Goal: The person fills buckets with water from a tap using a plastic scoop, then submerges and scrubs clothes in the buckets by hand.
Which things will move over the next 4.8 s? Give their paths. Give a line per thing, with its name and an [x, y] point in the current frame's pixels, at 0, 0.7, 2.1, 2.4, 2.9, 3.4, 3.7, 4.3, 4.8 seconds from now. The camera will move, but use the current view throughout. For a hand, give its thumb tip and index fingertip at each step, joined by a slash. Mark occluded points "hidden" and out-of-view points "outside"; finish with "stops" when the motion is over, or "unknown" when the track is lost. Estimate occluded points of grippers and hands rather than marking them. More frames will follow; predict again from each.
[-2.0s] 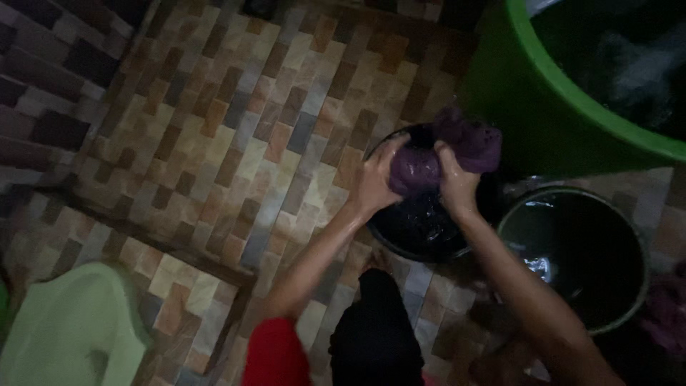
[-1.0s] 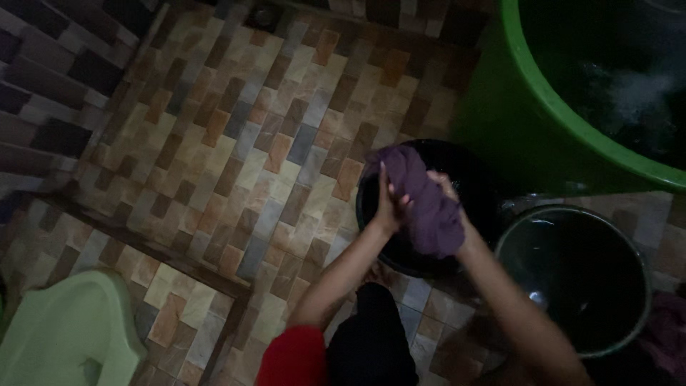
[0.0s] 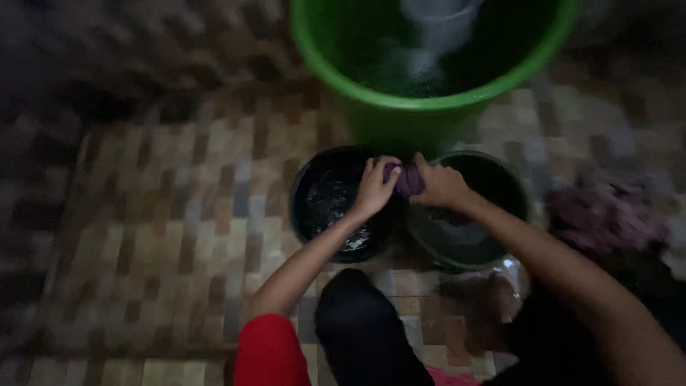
dark purple garment: [407, 180] outside outside outside outside hidden hidden hidden hidden
mauve pink garment: [573, 212] [573, 212] [590, 223] [656, 185] [650, 150] [443, 215] [457, 216] [508, 169] [476, 190]
left hand: [399, 170]/[397, 162] [676, 268]/[673, 234] [545, 222]/[541, 212] [581, 193]/[586, 179] [533, 158]/[536, 149] [425, 246]/[432, 226] [440, 222]/[443, 201] [433, 131]/[425, 125] [503, 144]/[504, 130]
right hand: [414, 201]/[420, 154] [665, 290]/outside [576, 219]/[585, 217] [681, 164]/[669, 162] [685, 143]/[680, 102] [448, 226]/[451, 213] [462, 224]/[470, 210] [606, 117]/[602, 117] [471, 204]/[470, 195]

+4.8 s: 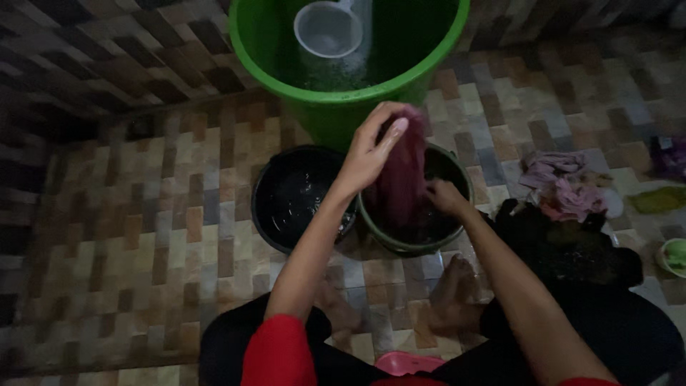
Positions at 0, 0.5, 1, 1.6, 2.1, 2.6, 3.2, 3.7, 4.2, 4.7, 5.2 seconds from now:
mauve pink garment: [401, 172] [379, 189] [415, 160] [416, 199] [408, 213] [423, 165] [403, 207] [413, 202] [423, 167] [404, 195] [405, 204]
left hand: [402, 123]/[406, 111] [370, 142]/[377, 140] [423, 184]/[403, 124] [406, 199]/[411, 191] [407, 209]/[407, 205] [392, 179]/[391, 163] [398, 234]/[395, 218] [409, 239]/[409, 229] [373, 185]/[374, 164] [398, 209]/[396, 210] [402, 213]/[400, 200]
right hand: [422, 191]/[421, 183] [395, 197]/[395, 180] [431, 166]/[423, 145] [418, 205]/[427, 179] [412, 213]/[414, 192] [463, 148]/[442, 125] [406, 224]/[411, 194] [419, 210]/[427, 188] [463, 172]/[468, 126] [414, 212]/[417, 187] [420, 208]/[428, 193]

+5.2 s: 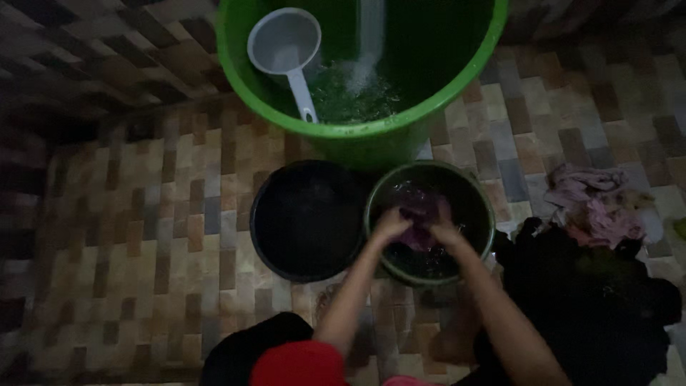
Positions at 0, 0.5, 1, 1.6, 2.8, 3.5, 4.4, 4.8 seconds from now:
mauve pink garment: [416, 212] [459, 185] [410, 219] [419, 213] [416, 221] [463, 154] [308, 181] [336, 243]
left hand: [412, 222]/[411, 208] [425, 181]/[404, 122] [421, 243]/[405, 221] [411, 224]/[401, 195] [410, 234]/[398, 227] [434, 195]/[441, 159] [293, 193]/[273, 149] [330, 242]/[329, 225]
right hand: [432, 218]/[441, 201] [507, 165]/[542, 90] [427, 238]/[430, 205] [432, 219]/[440, 183] [415, 238]/[430, 214] [463, 180]/[461, 155] [330, 207]/[313, 157] [347, 246]/[339, 218]

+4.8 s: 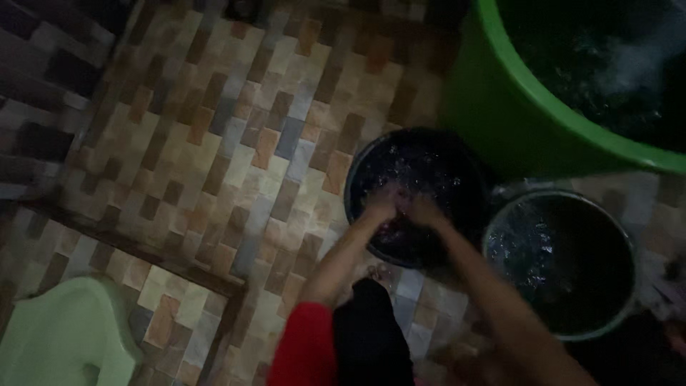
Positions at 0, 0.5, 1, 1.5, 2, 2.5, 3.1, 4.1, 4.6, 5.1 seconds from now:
mauve pink garment: [400, 209] [416, 180] [452, 172] [406, 184] [409, 181] [513, 149] [403, 187] [412, 185] [412, 178] [443, 164]
left hand: [396, 205]/[400, 187] [386, 181]/[383, 142] [413, 168]/[397, 97] [394, 190]/[396, 168] [388, 186]/[376, 137] [453, 162]/[430, 40] [389, 188]/[387, 184] [415, 210]/[401, 161] [414, 205]/[398, 161] [378, 132]/[363, 100]
right hand: [410, 216]/[413, 185] [449, 169]/[471, 142] [485, 177]/[520, 110] [415, 196]/[413, 186] [444, 180]/[442, 138] [571, 150]/[620, 38] [421, 199]/[423, 178] [420, 178]/[421, 161] [416, 165]/[422, 157] [514, 193]/[514, 177]

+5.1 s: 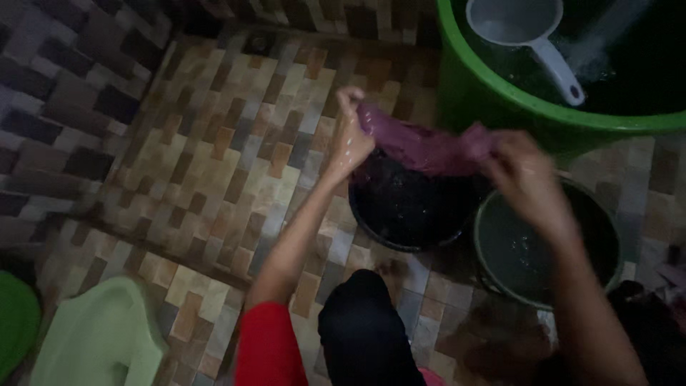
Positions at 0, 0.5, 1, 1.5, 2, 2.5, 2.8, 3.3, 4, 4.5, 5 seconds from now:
mauve pink garment: [427, 147] [391, 148] [389, 152] [409, 166] [415, 192] [411, 169] [415, 170] [617, 210] outside outside outside
left hand: [373, 126]/[360, 100] [385, 144]/[372, 113] [415, 173]/[388, 133] [409, 162]/[402, 142] [401, 186]/[420, 164] [415, 179]/[403, 153] [427, 181]/[407, 157] [588, 234]/[625, 189] outside [683, 355]/outside [642, 339]/[672, 336]
right hand: [486, 163]/[485, 152] [386, 182]/[407, 144] [397, 156]/[386, 120] [437, 153]/[406, 172] [404, 195]/[402, 202] [419, 177]/[418, 156] [434, 171]/[421, 154] [626, 238]/[642, 205] outside outside [658, 376]/[639, 383]

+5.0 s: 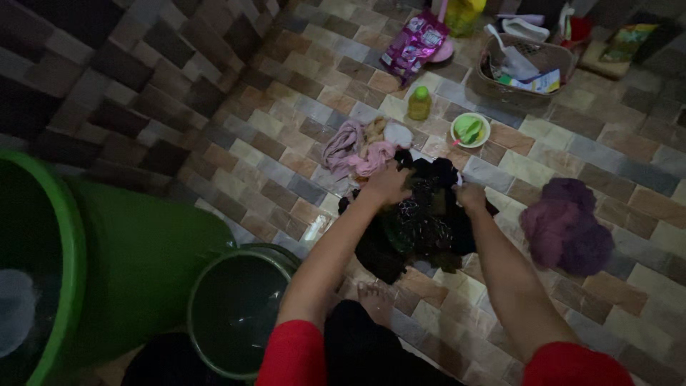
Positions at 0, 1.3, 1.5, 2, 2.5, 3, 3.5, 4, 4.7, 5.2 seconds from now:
black garment: [445, 193] [237, 300] [276, 315] [233, 320] [213, 304] [167, 338] [191, 384] [206, 319] [294, 303] [299, 296]
left hand: [407, 195]/[409, 170] [185, 323]/[177, 310] [171, 334]/[182, 333] [214, 305]/[200, 293] [133, 340]/[123, 327] [179, 344]/[172, 331] [150, 350]/[145, 340] [178, 341]/[183, 330] [302, 294]/[294, 290] [303, 275]/[302, 275]
right hand: [452, 176]/[461, 186] [255, 255]/[248, 210] [299, 252]/[290, 239] [244, 291]/[227, 255] [217, 220]/[218, 220] [147, 291]/[147, 273] [185, 309]/[183, 269] [205, 241]/[209, 238] [314, 284]/[308, 270] [320, 287]/[313, 269]

